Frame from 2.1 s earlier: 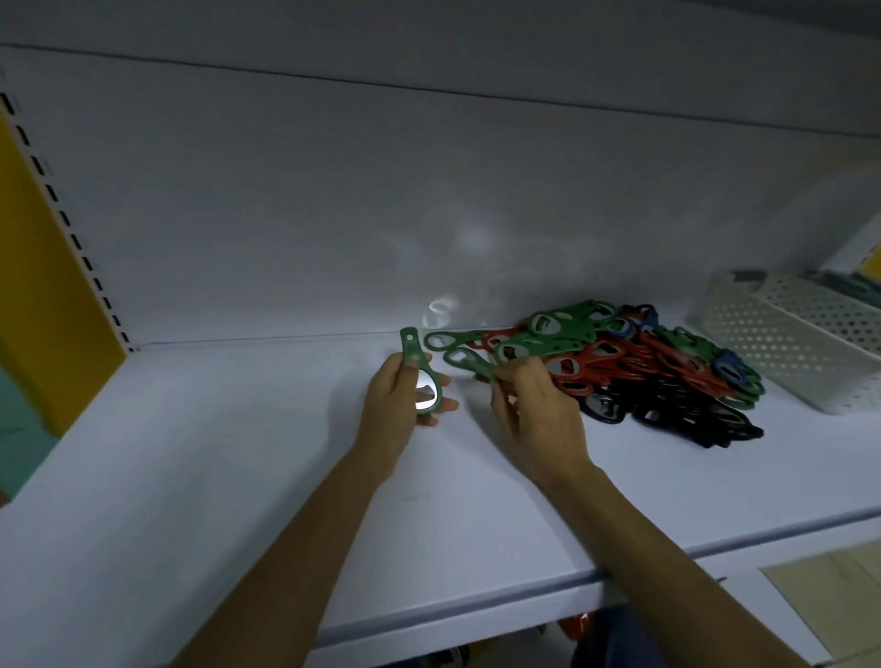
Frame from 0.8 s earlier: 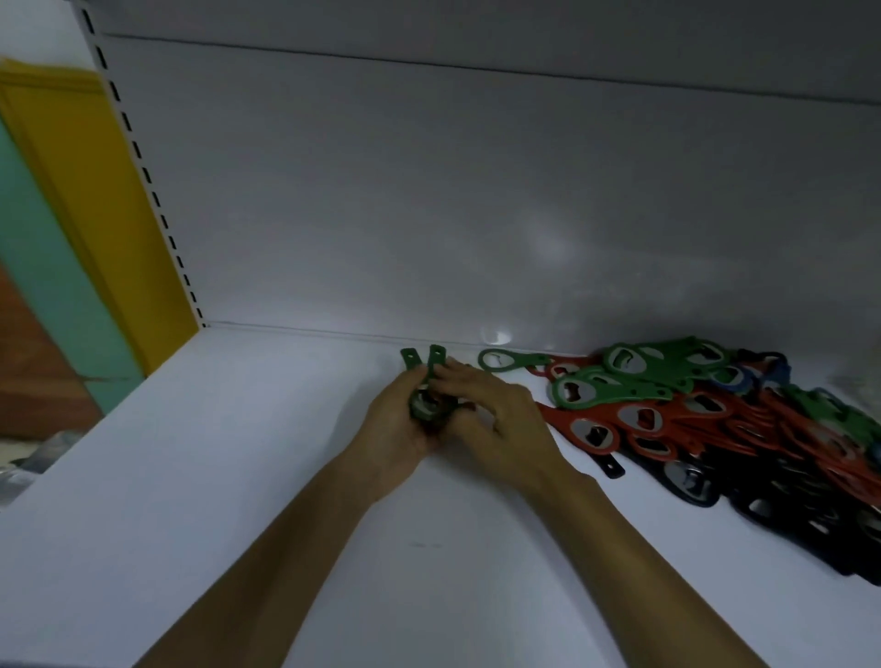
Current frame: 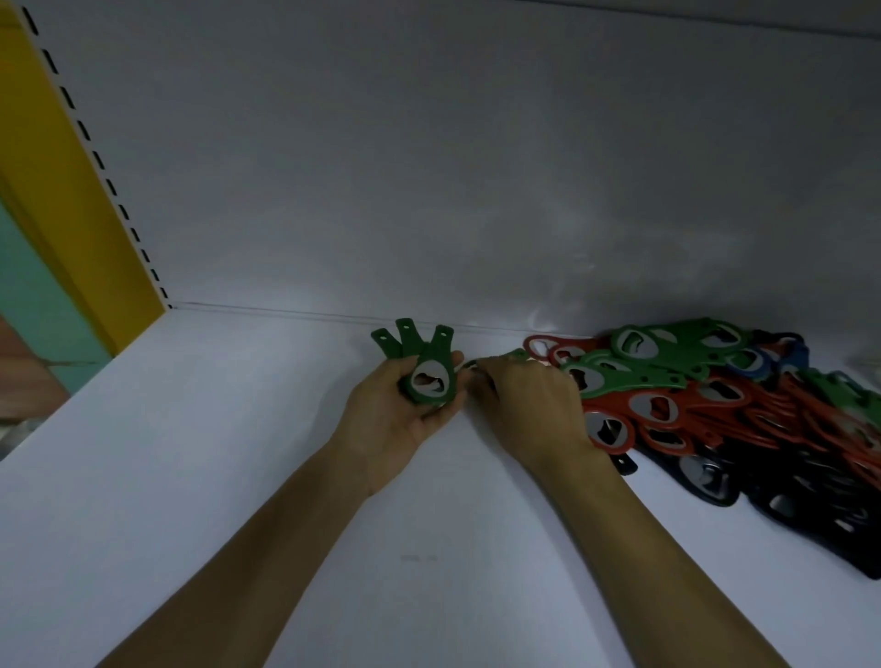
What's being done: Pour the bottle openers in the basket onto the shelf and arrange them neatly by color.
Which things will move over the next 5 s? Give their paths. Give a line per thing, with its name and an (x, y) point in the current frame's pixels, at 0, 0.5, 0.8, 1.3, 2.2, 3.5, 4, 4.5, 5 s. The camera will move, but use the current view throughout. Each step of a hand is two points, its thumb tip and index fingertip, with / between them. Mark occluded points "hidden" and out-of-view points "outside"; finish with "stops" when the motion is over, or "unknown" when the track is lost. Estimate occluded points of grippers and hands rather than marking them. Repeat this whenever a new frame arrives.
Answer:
stack of green bottle openers: (424, 366) (413, 362) (430, 372) (431, 374) (446, 379) (447, 376) (421, 370) (469, 370) (478, 388)
left hand: (423, 356)/(444, 347) (424, 356)/(447, 346) (439, 373)/(449, 343) (452, 385)/(454, 346) (457, 385)/(467, 360) (465, 393)/(453, 334) (437, 367)/(426, 332) (483, 374)/(479, 362) (468, 405)/(466, 375)
right hand: (476, 363)/(479, 375) (433, 396)/(423, 393) (548, 377)/(567, 352) (474, 405)/(505, 412) (520, 341)/(507, 328) (489, 389)/(489, 374) (483, 359)/(475, 356) (414, 390)/(439, 355) (432, 372)/(437, 340)

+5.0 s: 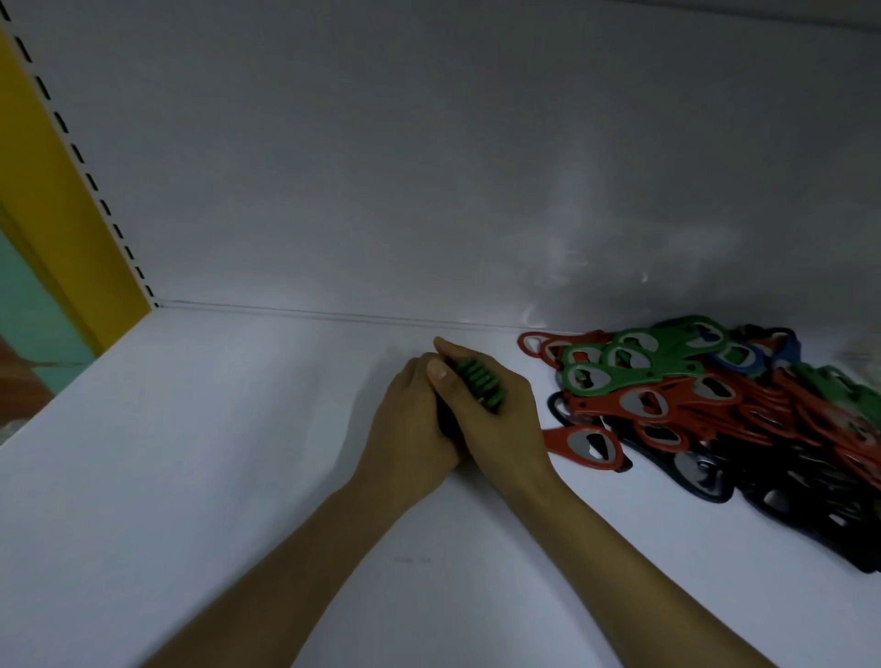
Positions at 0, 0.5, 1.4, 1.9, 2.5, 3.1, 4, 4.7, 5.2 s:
stack of green bottle openers: (474, 386) (469, 384) (279, 369) (277, 321) (282, 334) (272, 337) stops
left hand: (464, 403)/(461, 372) (467, 421)/(465, 372) (272, 368)/(262, 347) (286, 342)/(264, 329) (299, 359)/(250, 307) (297, 362)/(260, 360) (288, 353)/(240, 299) (291, 351)/(250, 294) (279, 358)/(256, 297)
right hand: (427, 370)/(432, 337) (422, 367)/(424, 335) (281, 325)/(278, 350) (255, 286)/(281, 307) (274, 306)/(299, 321) (288, 320)/(303, 338) (318, 330)/(300, 328) (313, 325)/(300, 331) (303, 326)/(295, 332)

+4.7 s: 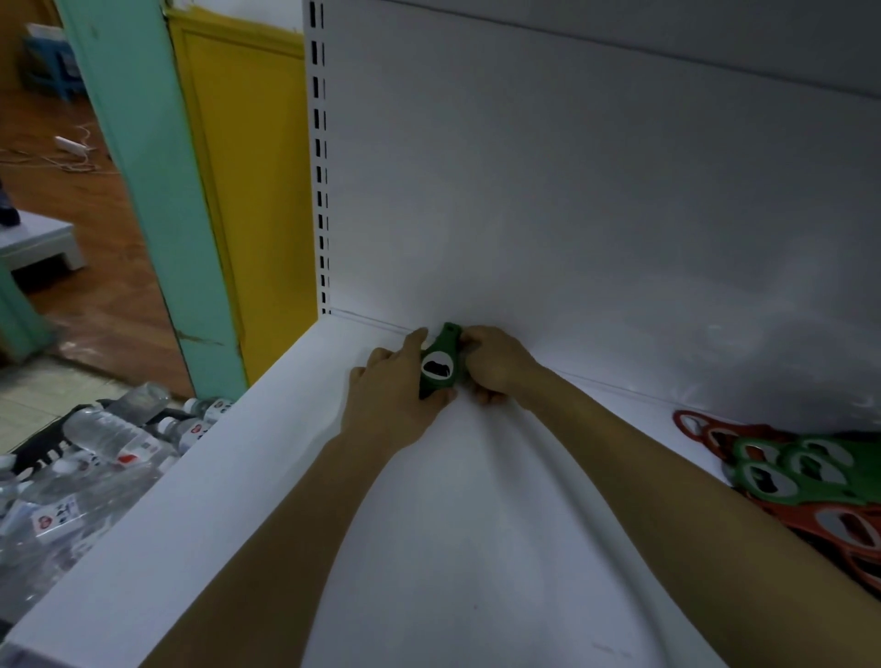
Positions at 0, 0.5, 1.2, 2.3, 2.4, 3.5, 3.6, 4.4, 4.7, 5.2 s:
stack of green bottle openers: hidden hidden hidden hidden (789, 488) (713, 454) (712, 454) (704, 461) (710, 446) (712, 444)
left hand: (453, 382)/(423, 319) (440, 387)/(429, 324) (452, 381)/(436, 342) (729, 503)/(719, 429) (806, 525)/(786, 461) (714, 462)/(725, 466) (719, 467)/(725, 466) (713, 471)/(717, 457) (701, 448)/(708, 438) (697, 450)/(719, 444)
right hand: (470, 359)/(452, 362) (464, 360)/(455, 364) (463, 363)/(460, 338) (758, 503)/(747, 465) (813, 513)/(809, 469) (819, 475)/(837, 444) (807, 474)/(832, 449) (775, 510)/(750, 458) (774, 457)/(796, 455) (764, 441)/(742, 414)

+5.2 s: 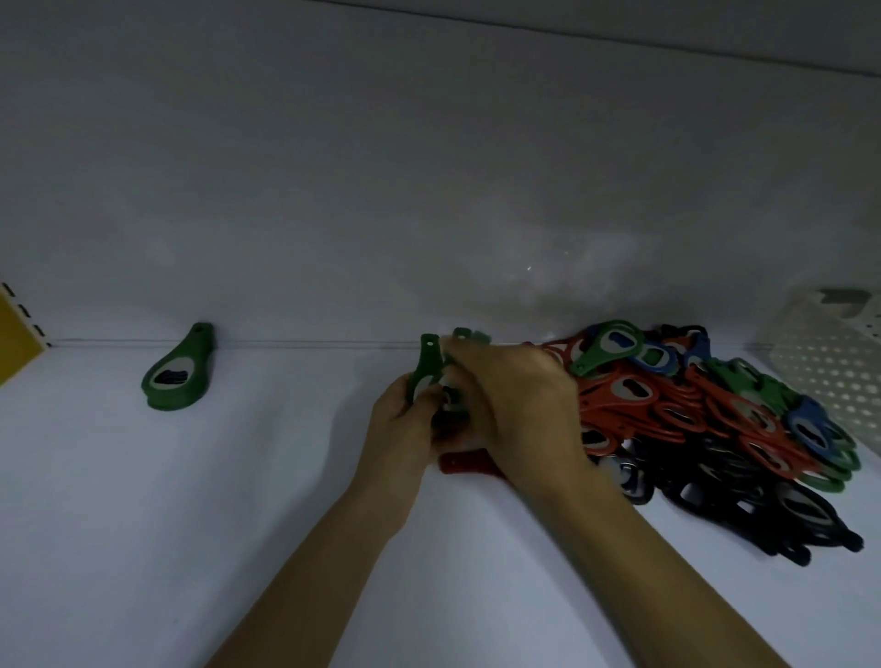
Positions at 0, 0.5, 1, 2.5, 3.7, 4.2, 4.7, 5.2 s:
stack of green bottle openers: (435, 375) (416, 371) (405, 372) (453, 379) (458, 378) (461, 378) (453, 376) (441, 381)
blue bottle opener: (652, 358) (652, 358) (652, 358) (652, 358) (652, 358) (652, 358) (520, 362) (520, 367)
left hand: (435, 383)/(453, 371) (414, 375)/(424, 360) (412, 378)/(418, 356) (469, 394)/(464, 373) (444, 375)/(451, 355) (477, 397)/(472, 370) (470, 393)/(463, 369) (458, 386)/(455, 366)
right hand: (458, 360)/(445, 341) (479, 364)/(456, 349) (494, 351)/(490, 342) (558, 342)/(546, 326) (482, 355)/(457, 344) (503, 330)/(472, 357) (556, 339)/(557, 324) (560, 333)/(550, 316)

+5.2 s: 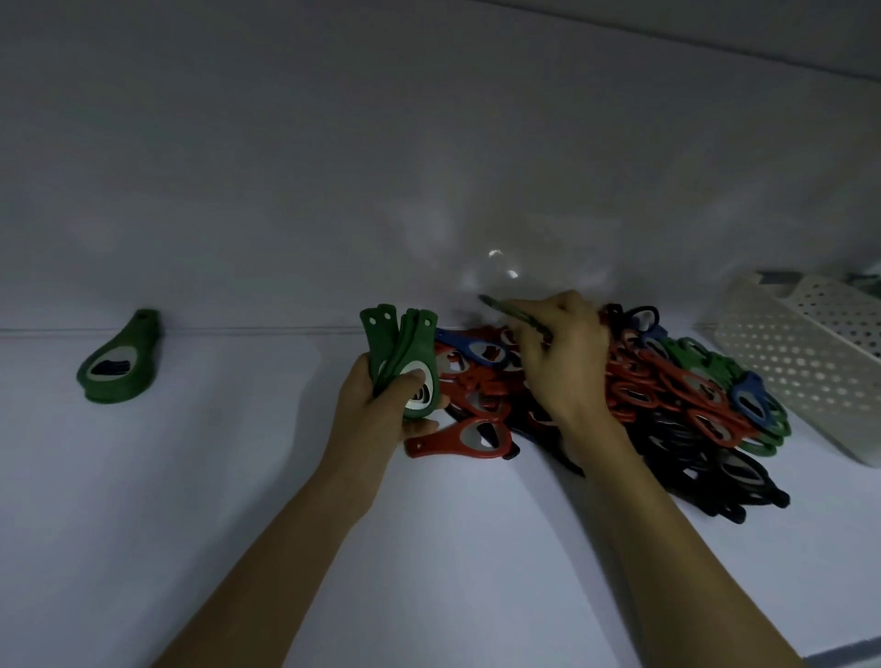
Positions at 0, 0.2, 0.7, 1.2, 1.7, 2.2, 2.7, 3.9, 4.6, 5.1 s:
stack of green bottle openers: (120, 361) (120, 361) (120, 361) (120, 361) (120, 361) (120, 361) (120, 361) (127, 355) (180, 340) (180, 340)
stack of green bottle openers: (403, 364) (407, 368) (435, 351) (387, 375) (258, 419) (172, 436) (204, 344) (167, 352) (191, 355) (191, 355)
left hand: (420, 368)/(417, 348) (388, 332)/(426, 335) (431, 384)/(428, 347) (331, 339)/(377, 328) (242, 421)/(236, 382) (162, 392)/(175, 395) (73, 339)/(100, 338) (110, 354)/(92, 316) (650, 438)/(652, 377) (667, 438)/(680, 405)
right hand: (521, 314)/(511, 298) (450, 345)/(422, 336) (394, 359)/(406, 342) (362, 330)/(363, 318) (307, 343)/(267, 349) (183, 430)/(181, 386) (199, 323)/(242, 337) (200, 335)/(213, 350) (683, 417)/(674, 402) (716, 362)/(733, 364)

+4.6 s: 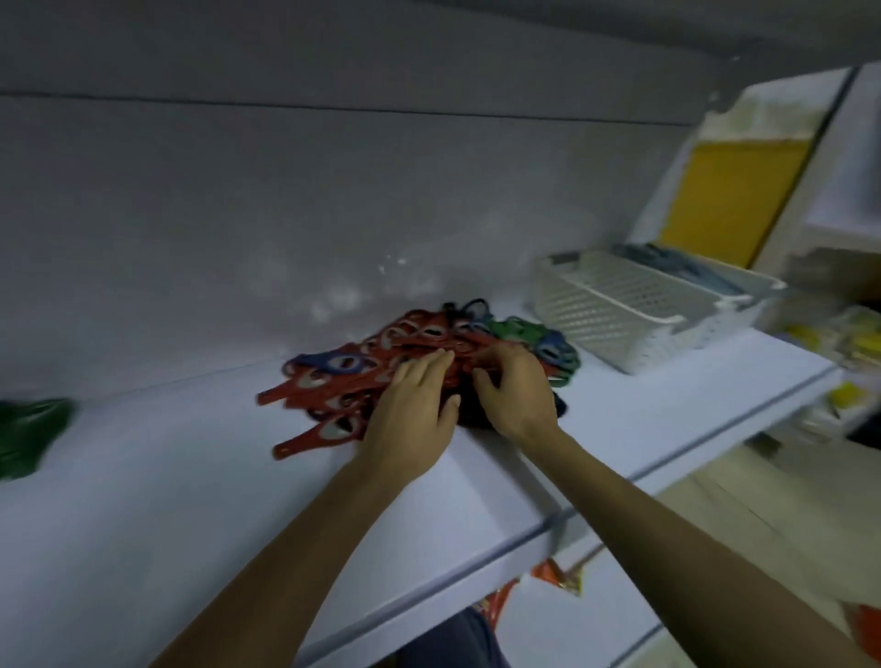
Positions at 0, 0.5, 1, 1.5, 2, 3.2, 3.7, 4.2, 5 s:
bunch of green bottle openers: (515, 332) (512, 327) (495, 315) (456, 308) (456, 324) (442, 373) (430, 373) (420, 372) (436, 375)
blue bottle opener: (553, 348) (553, 348) (553, 348) (553, 348) (553, 348) hidden (504, 313) (456, 325) (456, 325)
left hand: (453, 390)/(448, 346) (470, 388)/(474, 362) (448, 373)/(452, 350) (424, 349)/(414, 326) (412, 352)/(409, 345) (455, 370)/(461, 362) (444, 371)/(448, 357) (432, 370)/(436, 355) (449, 374)/(453, 354)
right hand: (479, 370)/(476, 362) (512, 327)/(530, 326) (483, 324)/(499, 335) (441, 295)/(442, 297) (444, 294)/(440, 311) (495, 309)/(483, 318) (493, 328)/(503, 323) (496, 334)/(498, 326) (476, 309)/(477, 314)

